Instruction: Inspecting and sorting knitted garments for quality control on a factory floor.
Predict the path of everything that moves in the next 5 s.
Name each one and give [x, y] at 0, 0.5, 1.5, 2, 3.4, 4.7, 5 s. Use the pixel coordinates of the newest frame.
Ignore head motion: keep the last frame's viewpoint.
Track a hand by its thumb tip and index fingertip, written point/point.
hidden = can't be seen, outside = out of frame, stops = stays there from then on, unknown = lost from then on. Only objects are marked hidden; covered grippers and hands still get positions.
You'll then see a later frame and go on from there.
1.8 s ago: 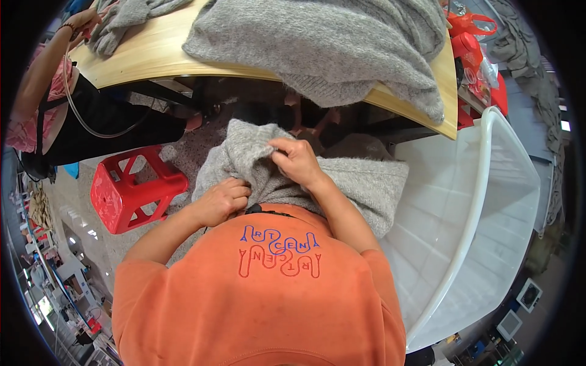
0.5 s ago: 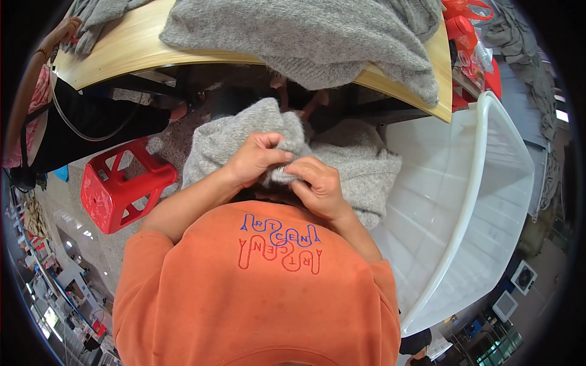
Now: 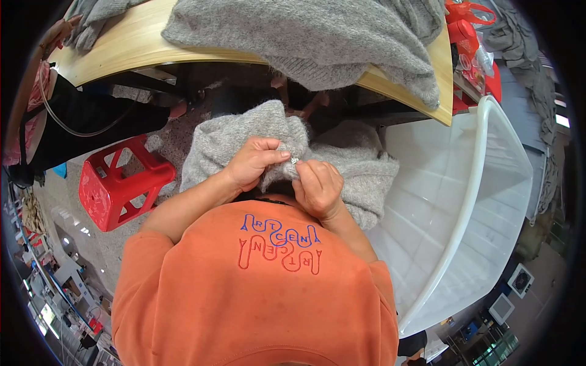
grey knitted cardigan: [286, 157] [286, 158] [285, 154] [283, 152] [310, 159] [299, 156] [297, 154]
left hand: [288, 153]/[291, 156] [287, 152]/[290, 155] [272, 148]/[280, 141] [278, 145]/[281, 136] [276, 159]/[276, 157] [297, 150]/[298, 155] [292, 151]/[295, 153]
right hand: [300, 174]/[299, 164] [297, 173]/[294, 163] [293, 155]/[291, 147] [301, 147]/[298, 139] [280, 151]/[281, 150] [301, 175]/[296, 166] [307, 162]/[303, 153]

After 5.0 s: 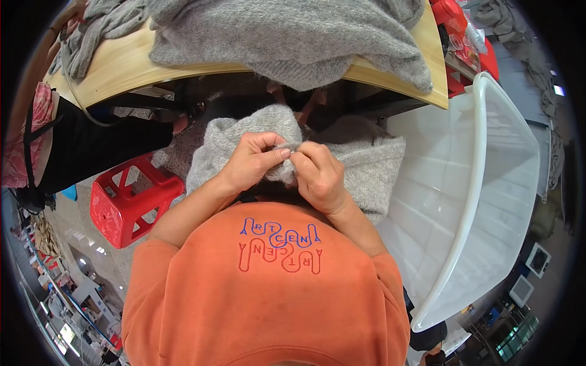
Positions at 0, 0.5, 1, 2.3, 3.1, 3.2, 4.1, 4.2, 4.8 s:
grey knitted cardigan: [291, 156] [289, 156] [287, 154] [290, 153] [291, 152] [292, 150] [309, 152] [313, 152] [312, 148]
left hand: [287, 154]/[290, 155] [284, 156]/[284, 154] [275, 150]/[279, 145] [285, 154]/[286, 152] [273, 140]/[274, 138] [265, 133]/[268, 132] [290, 153]/[287, 160] [286, 153]/[288, 154] [281, 152]/[282, 150]
right hand: [303, 163]/[296, 154] [303, 166]/[298, 159] [298, 159]/[294, 149] [298, 163]/[299, 147] [305, 179]/[315, 159] [314, 191]/[319, 172] [299, 170]/[300, 161] [298, 162]/[297, 151] [296, 159]/[291, 145]

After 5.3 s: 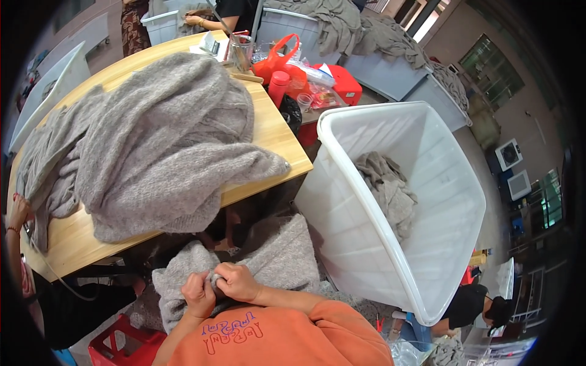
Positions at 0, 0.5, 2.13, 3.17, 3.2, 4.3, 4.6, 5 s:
grey knitted cardigan: [233, 270] [223, 276] [202, 277] stops
left hand: [209, 280]/[211, 276] [222, 275]/[222, 274] [198, 262]/[200, 266] [214, 277]/[216, 278] [214, 278]/[216, 278] [210, 281]/[210, 278] [209, 283]/[209, 278] [212, 291]/[210, 284]
right hand: [222, 278]/[220, 274] [229, 274]/[225, 270] [260, 262]/[254, 262] [224, 279]/[217, 277] [225, 279]/[217, 277] [227, 277]/[221, 275] [227, 277]/[222, 276] [228, 285]/[220, 282]

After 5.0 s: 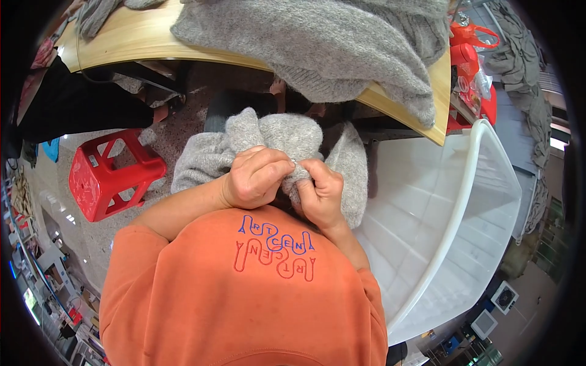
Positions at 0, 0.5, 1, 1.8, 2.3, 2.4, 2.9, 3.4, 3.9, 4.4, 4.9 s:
grey knitted cardigan: [286, 151] [288, 152] [286, 155] [298, 169] [297, 168] [297, 165] [296, 162] [294, 159] [292, 159] [295, 158] [294, 154]
left hand: [281, 171]/[290, 164] [274, 151]/[280, 144] [282, 164]/[281, 158] [288, 173]/[284, 176] [286, 163]/[286, 163] [293, 164]/[294, 163] [306, 171]/[299, 177] [296, 174]/[299, 167] [287, 166]/[294, 162] [288, 172]/[295, 170] [293, 172]/[299, 170]
right hand: [300, 176]/[297, 167] [330, 164]/[327, 154] [291, 171]/[291, 171] [358, 217]/[362, 207] [339, 195]/[338, 185] [339, 197]/[339, 187] [312, 187]/[313, 180] [310, 180]/[308, 170] [303, 174]/[299, 164] [306, 178]/[300, 168] [314, 175]/[312, 164]

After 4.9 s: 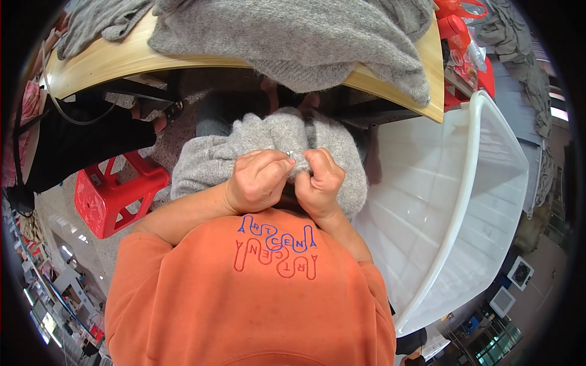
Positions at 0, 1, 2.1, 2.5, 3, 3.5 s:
grey knitted cardigan: [282, 148] [285, 155] [276, 161] [262, 128] [363, 114] [369, 163]
left hand: [283, 166]/[288, 164] [264, 130]/[263, 141] [285, 179]/[296, 158] [309, 132]/[312, 105] [419, 177]/[459, 158] [394, 186]/[404, 178]
right hand: [306, 167]/[303, 156] [344, 162]/[341, 153] [301, 198]/[314, 194] [275, 196]/[279, 183] [274, 171]/[286, 144] [410, 193]/[411, 173]

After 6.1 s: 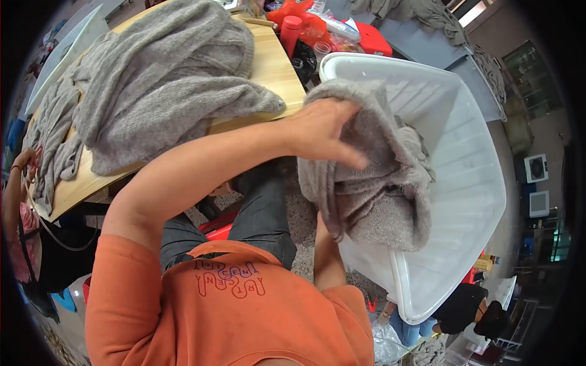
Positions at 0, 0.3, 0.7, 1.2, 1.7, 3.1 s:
grey knitted cardigan: [368, 169] [380, 185] [376, 167] [383, 171] [383, 171] hidden
grey knitted cardigan: [160, 57] [160, 57] [160, 57] [160, 57] [109, 42] [214, 208]
left hand: [355, 154]/[367, 118] [374, 162]/[401, 145] [355, 138]/[336, 108] [273, 95]/[282, 47] unknown
right hand: [355, 184]/[350, 165] [376, 193]/[365, 171] [266, 214]/[272, 197] [254, 236]/[252, 221] [226, 212]/[225, 194] [334, 164]/[332, 166]

